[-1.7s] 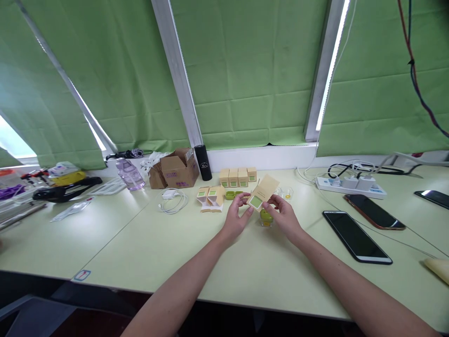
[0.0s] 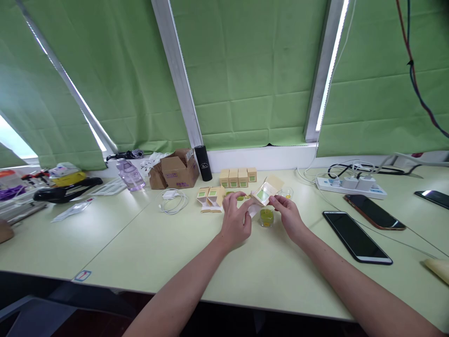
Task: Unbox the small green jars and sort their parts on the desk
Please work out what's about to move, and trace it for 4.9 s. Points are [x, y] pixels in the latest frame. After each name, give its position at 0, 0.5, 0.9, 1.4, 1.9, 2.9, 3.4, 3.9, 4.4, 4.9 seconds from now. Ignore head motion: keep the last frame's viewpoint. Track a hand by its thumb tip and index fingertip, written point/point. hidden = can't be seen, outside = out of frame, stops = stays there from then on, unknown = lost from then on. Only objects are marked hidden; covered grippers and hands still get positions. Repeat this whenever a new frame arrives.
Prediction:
small beige carton with green label: [266, 192] [263, 193] [261, 195] [260, 194] [254, 193] [255, 194] [268, 211] [268, 209] [236, 195] [210, 223]
left hand: [246, 214]/[256, 202] [246, 205]/[247, 203] [247, 204]/[248, 198] [256, 208]/[250, 198] [245, 201]/[240, 194] [248, 205]/[246, 202] [248, 215]/[256, 216] [250, 215]/[256, 214] [232, 201]/[226, 205] [204, 218]/[198, 228]
right hand: [270, 196]/[266, 201] [265, 200]/[264, 200] [264, 201]/[263, 202] [263, 201]/[265, 201] [260, 206]/[260, 209] [261, 206]/[260, 209] [271, 193]/[261, 201] unknown

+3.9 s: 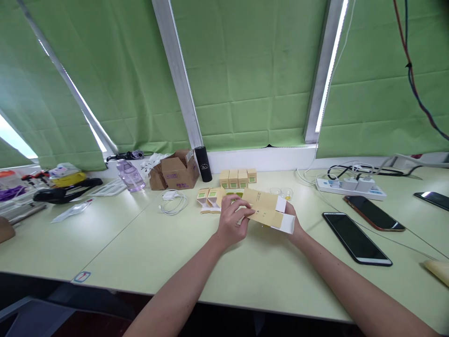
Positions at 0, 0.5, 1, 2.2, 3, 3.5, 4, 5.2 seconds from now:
small beige carton with green label: [267, 210] [235, 196] [210, 224] [210, 211] [209, 222] stops
green jar lid: [266, 217] [266, 217] [266, 217] [266, 217] [258, 205] [258, 201] [262, 200] [253, 206]
clear jar body with yellow label: [266, 224] [266, 224] [266, 224] [265, 224] [258, 213] [261, 206] [266, 203] [260, 206]
left hand: [250, 216]/[256, 215] [232, 202]/[226, 206] [204, 219]/[198, 229] [227, 220]/[224, 223] [257, 216]/[256, 205] [251, 205]/[252, 201] [254, 211]/[256, 201] [250, 204]/[249, 204]

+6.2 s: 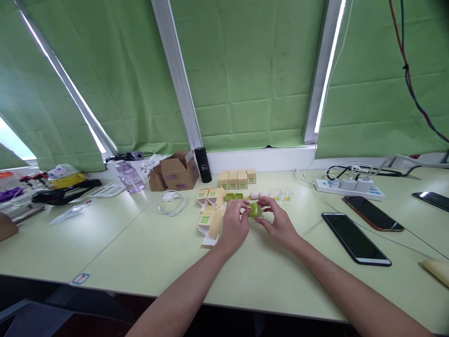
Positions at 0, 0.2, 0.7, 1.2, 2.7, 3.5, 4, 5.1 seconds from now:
green jar lid: [254, 210] [253, 209] [241, 201] [244, 205] [245, 207] [251, 210] [257, 208] [252, 212]
clear jar body with yellow label: [260, 211] [259, 210] [259, 206] [289, 201] stops
white inner jar cup: hidden hidden [247, 200] [249, 207] [251, 209] [258, 210] [263, 206] [259, 212]
left hand: [248, 208]/[249, 210] [246, 207]/[248, 210] [235, 198]/[234, 201] [242, 200]/[239, 206] [244, 206]/[242, 208] [250, 206]/[250, 212] [247, 203]/[243, 209] [254, 210]/[256, 205]
right hand: [257, 217]/[258, 200] [257, 216]/[258, 199] [265, 212]/[262, 198] [290, 202]/[285, 200] [269, 210]/[260, 204] [261, 212]/[255, 204] [261, 207]/[262, 204] [259, 218]/[254, 208]

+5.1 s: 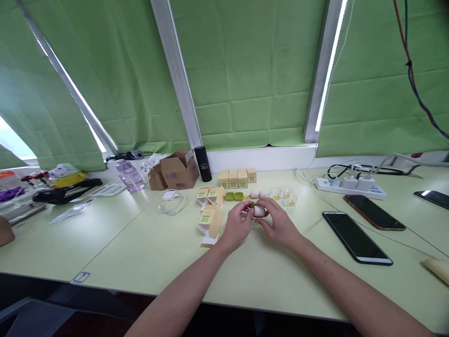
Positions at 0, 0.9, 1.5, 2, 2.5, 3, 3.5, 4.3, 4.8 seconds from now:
left hand: [254, 209]/[256, 204] [253, 209]/[257, 206] [254, 214]/[256, 205] [256, 217]/[254, 204] [255, 217]/[256, 205] [253, 209]/[256, 204] [250, 207]/[257, 205] [255, 219]/[258, 204] [260, 214]/[257, 206]

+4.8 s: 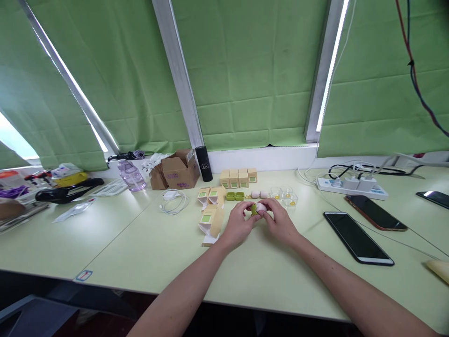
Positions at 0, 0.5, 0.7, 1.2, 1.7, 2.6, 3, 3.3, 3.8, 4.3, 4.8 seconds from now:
green jar lid: [254, 209] [254, 208] [255, 209] [250, 203] [250, 203] [250, 203] [249, 203] [249, 202] [249, 202] [248, 201] [252, 202]
white inner jar cup: [261, 208] [261, 207] [272, 199] [274, 198] [273, 199] [272, 196] [265, 197] [264, 198] [265, 199] [266, 198] hidden
left hand: [261, 214]/[257, 206] [261, 213]/[257, 206] [257, 212]/[252, 203] [250, 209]/[248, 196] [250, 209]/[247, 196] [250, 208]/[247, 196] [250, 208]/[246, 196] [250, 208]/[246, 196] [250, 208]/[246, 196] [251, 205]/[245, 196] [250, 201]/[250, 206]
right hand: [260, 210]/[258, 207] [261, 207]/[259, 205] [274, 196]/[269, 199] [279, 195]/[272, 199] [276, 196]/[274, 196] [274, 201]/[270, 192] [271, 201]/[263, 196] [271, 202]/[264, 200] [271, 200]/[267, 196] [260, 212]/[260, 214] [254, 215]/[257, 200]

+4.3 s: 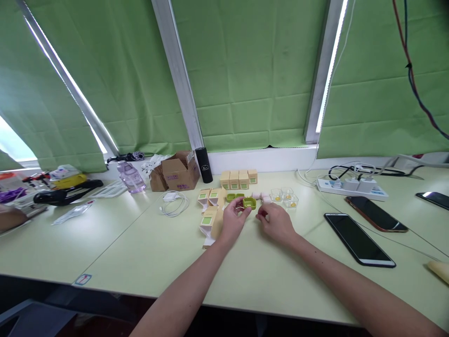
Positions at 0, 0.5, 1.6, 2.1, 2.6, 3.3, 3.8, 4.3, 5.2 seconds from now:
green jar lid: [249, 203] [253, 203] [260, 208] [261, 209] [261, 210] [259, 212] [259, 212] [260, 209] [256, 209]
left hand: [253, 207]/[246, 198] [251, 203]/[251, 207] [256, 209]/[253, 202] [255, 212]/[256, 207] [254, 212]/[256, 209] [253, 212]/[255, 212] [253, 211]/[255, 211] [255, 215]/[255, 202] [255, 217]/[254, 204]
right hand: [261, 214]/[261, 215] [255, 217]/[258, 202] [259, 215]/[261, 203] [260, 217]/[261, 204] [260, 217]/[259, 204] [259, 219]/[257, 206] [258, 218]/[256, 205] [261, 215]/[260, 198] [264, 214]/[259, 207]

